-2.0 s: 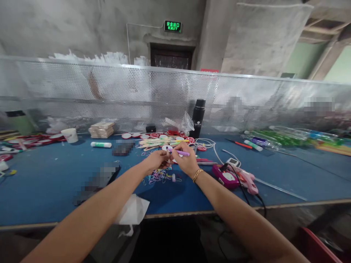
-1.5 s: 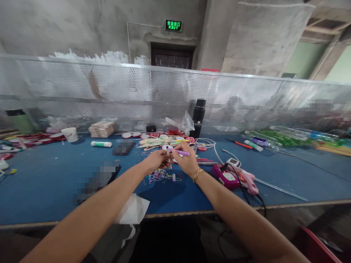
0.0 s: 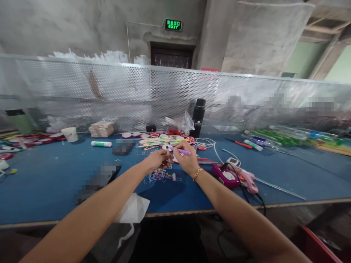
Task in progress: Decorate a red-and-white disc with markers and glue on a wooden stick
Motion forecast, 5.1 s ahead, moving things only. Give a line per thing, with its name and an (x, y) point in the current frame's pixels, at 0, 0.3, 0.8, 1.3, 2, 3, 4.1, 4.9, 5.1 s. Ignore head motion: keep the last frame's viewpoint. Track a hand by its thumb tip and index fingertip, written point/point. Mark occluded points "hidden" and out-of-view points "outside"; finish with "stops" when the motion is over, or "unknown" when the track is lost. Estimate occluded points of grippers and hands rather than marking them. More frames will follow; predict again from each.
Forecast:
purple marker: (182, 151) (182, 151) (181, 150) (182, 151) (181, 152) (181, 151) (181, 150) (184, 149) (190, 143)
right hand: (176, 149)/(177, 151) (176, 149)/(177, 151) (176, 149)/(177, 151) (175, 149)/(177, 151) (174, 149)/(177, 152) (175, 149)/(177, 152) (176, 149)/(178, 151) (177, 146)/(179, 149) (184, 139)/(182, 139)

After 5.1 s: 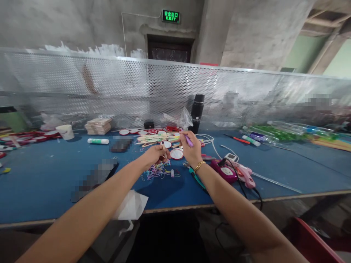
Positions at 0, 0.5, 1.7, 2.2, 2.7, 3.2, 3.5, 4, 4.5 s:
purple marker: (188, 140) (177, 159) (176, 146) (184, 141) (181, 145) stops
pale purple marker cap: (172, 173) (173, 173) (167, 151) (165, 165) stops
right hand: (181, 135)/(179, 135) (175, 173)/(172, 161) (169, 154)/(169, 145) (177, 138)/(172, 138) (175, 143)/(178, 145) stops

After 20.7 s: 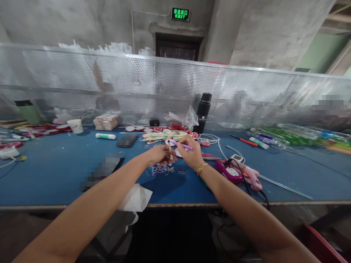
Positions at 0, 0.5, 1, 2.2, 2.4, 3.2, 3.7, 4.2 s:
purple marker: (183, 145) (182, 146) (181, 146) (188, 141) (189, 139) (175, 156) (182, 147) (179, 147)
wooden stick: (170, 148) (170, 148) (170, 148) (168, 147) (167, 145) (161, 144) (162, 144) (164, 144)
left hand: (179, 153)/(175, 155) (180, 152)/(176, 156) (180, 152)/(176, 156) (177, 151)/(174, 153) (175, 150)/(173, 152) (165, 149)/(167, 150) (170, 145)/(168, 149) (174, 150)/(168, 153)
right hand: (179, 144)/(181, 146) (178, 145)/(180, 147) (178, 145)/(180, 147) (182, 139)/(179, 137) (184, 138)/(180, 136) (175, 164)/(172, 161) (175, 152)/(176, 151) (173, 152)/(175, 151)

